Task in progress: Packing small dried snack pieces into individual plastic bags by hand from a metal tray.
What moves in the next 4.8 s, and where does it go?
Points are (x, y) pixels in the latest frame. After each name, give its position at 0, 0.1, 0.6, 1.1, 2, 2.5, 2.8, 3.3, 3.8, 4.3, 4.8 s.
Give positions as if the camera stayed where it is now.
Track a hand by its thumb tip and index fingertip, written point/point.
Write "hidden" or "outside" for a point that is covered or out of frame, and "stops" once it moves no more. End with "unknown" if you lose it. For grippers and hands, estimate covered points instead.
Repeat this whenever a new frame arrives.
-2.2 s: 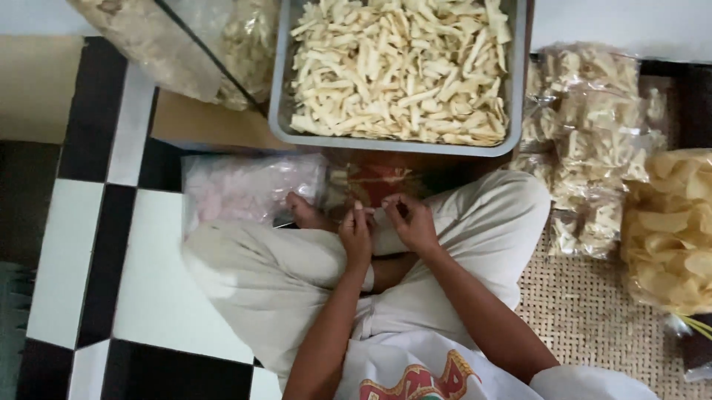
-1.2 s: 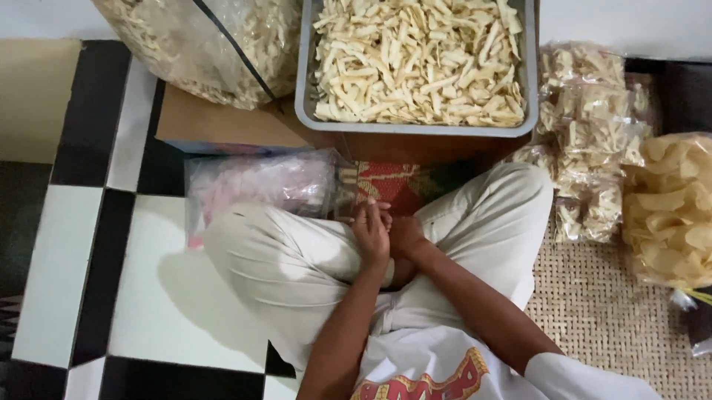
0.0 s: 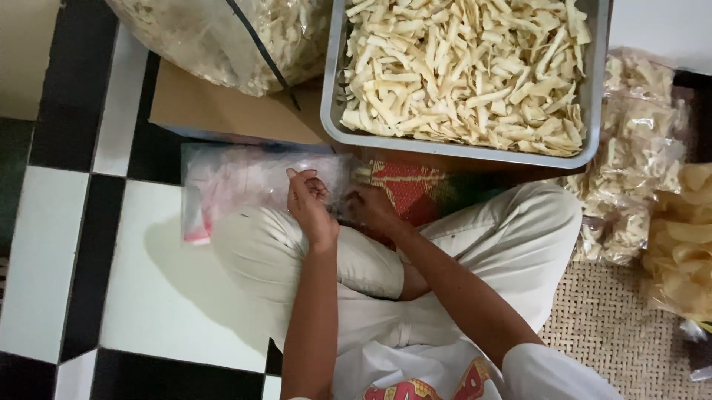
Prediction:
small clear zip bag: hidden hidden (352, 187) (376, 176) (438, 196) (484, 199) (493, 201) (480, 202) (468, 204) (480, 181) (477, 197)
left hand: (288, 169)/(314, 172) (291, 170)/(316, 174) (303, 172)/(329, 178) (353, 177)/(368, 183) (438, 189)/(425, 188) (479, 202)/(464, 188) (493, 203)/(484, 189) (467, 187)/(466, 190) (455, 189)/(458, 204) (445, 191)/(452, 174) (465, 180)/(462, 161)
right hand: (354, 203)/(345, 195) (344, 200)/(348, 178) (343, 202)/(349, 200) (400, 198)/(394, 189) (468, 212)/(466, 206) (521, 199)/(528, 184) (516, 208)/(527, 189) (499, 207)/(510, 204) (486, 221)/(490, 225) (506, 185)/(507, 186) (507, 182)/(499, 170)

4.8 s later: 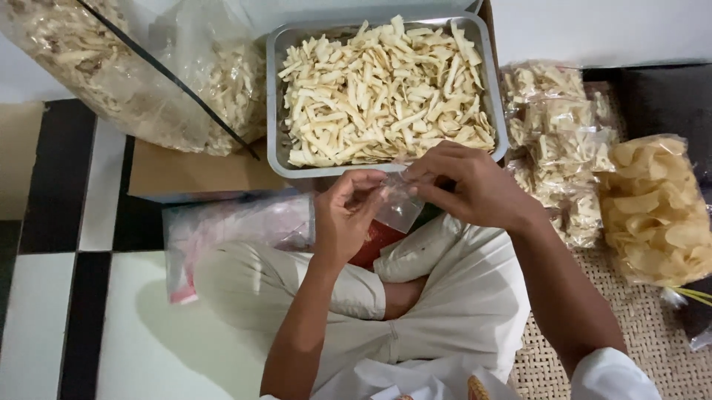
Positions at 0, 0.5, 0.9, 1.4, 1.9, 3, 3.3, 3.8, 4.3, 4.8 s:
small clear zip bag: (398, 203) (390, 191) (398, 186) (367, 172) (370, 174) (392, 163) (388, 161) stops
pale dried snack strip: hidden hidden hidden hidden hidden (392, 132) (383, 178) (378, 176) stops
left hand: (388, 192)/(382, 177) (412, 210)/(397, 142) (404, 201)/(410, 158) (386, 176)/(382, 158) (389, 176)/(388, 160) (412, 154)/(409, 141) (407, 153)/(401, 144) (400, 150)/(395, 143) (407, 150)/(404, 135) (406, 149)/(402, 137)
right hand: (414, 186)/(406, 178) (406, 199)/(394, 182) (394, 168)/(385, 168) (363, 123)/(361, 105) (391, 117)/(386, 106) (407, 122)/(400, 107) (406, 120)/(395, 108) (421, 145)/(415, 114) (427, 115)/(429, 108) (420, 121)/(406, 108)

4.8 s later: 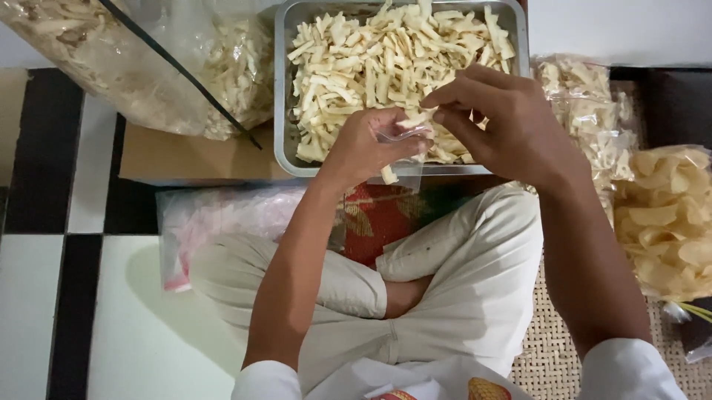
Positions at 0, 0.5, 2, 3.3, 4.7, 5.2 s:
pale dried snack strip: (416, 119) (402, 116) hidden hidden hidden hidden
left hand: (423, 147)/(418, 132) (423, 143)/(425, 131) (416, 160)/(423, 123) (418, 144)/(417, 129) stops
right hand: (443, 118)/(429, 104) (420, 111)/(408, 94) (415, 125)/(388, 108) (449, 120)/(453, 73) (412, 116)/(407, 110) (420, 95)/(423, 101)

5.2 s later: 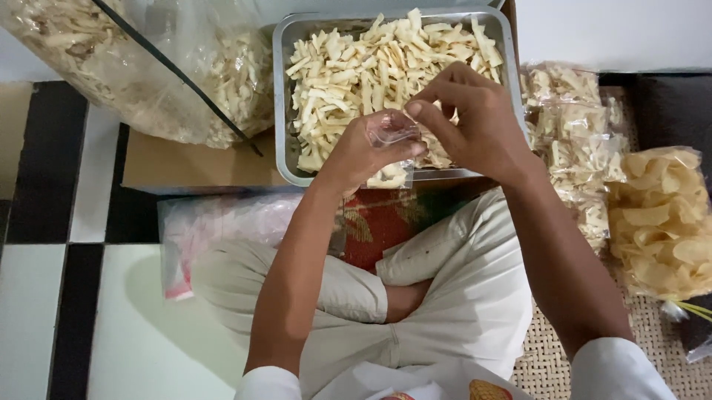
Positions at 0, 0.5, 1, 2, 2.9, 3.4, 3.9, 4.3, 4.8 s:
pale dried snack strip: hidden hidden (438, 108) (393, 131) (389, 132) (382, 134) hidden hidden hidden
right hand: (414, 105)/(417, 112) (431, 135)/(432, 116) (433, 115)/(434, 99) (413, 128)/(391, 111) (405, 129)/(389, 119) (428, 126)/(390, 104) (446, 102)/(417, 96) (419, 143)/(431, 118) (434, 141)/(427, 115)

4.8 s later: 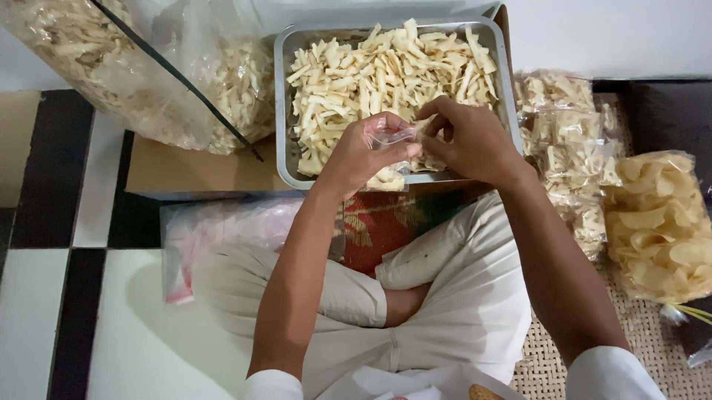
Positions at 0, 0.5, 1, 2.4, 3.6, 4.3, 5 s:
pale dried snack strip: (424, 124) (410, 112) hidden hidden hidden hidden hidden
right hand: (431, 145)/(424, 120) (422, 117)/(417, 107) (400, 137)/(402, 127) (412, 157)/(417, 131) (411, 115)/(405, 105) (400, 128)/(406, 136) (402, 129)/(404, 136)

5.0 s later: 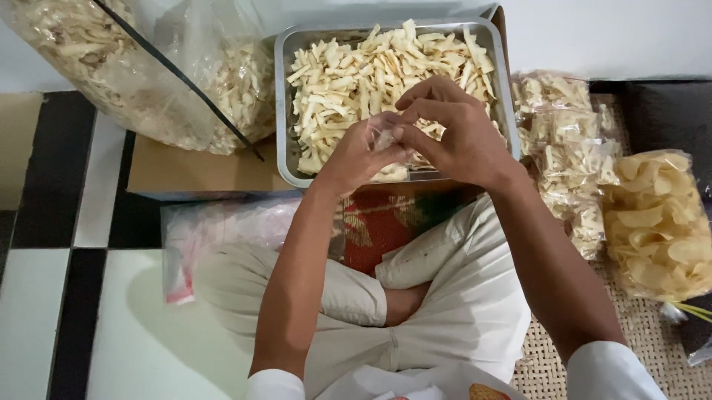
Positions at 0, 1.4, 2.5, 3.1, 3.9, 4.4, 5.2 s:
small clear zip bag: (388, 153) (389, 151) (392, 163) (394, 165) (390, 137) (394, 136) (397, 140)
left hand: (409, 153)/(410, 136) (412, 152)/(413, 139) (405, 146)/(408, 131) (411, 150)/(409, 129) (408, 163)/(411, 122) (410, 162)/(413, 137) (412, 170)/(407, 138)
right hand: (401, 130)/(404, 136) (435, 103)/(427, 94) (387, 133)/(381, 130) (385, 142)/(392, 135) (402, 137)/(391, 120) (399, 132)/(392, 116) (396, 136)/(389, 122)

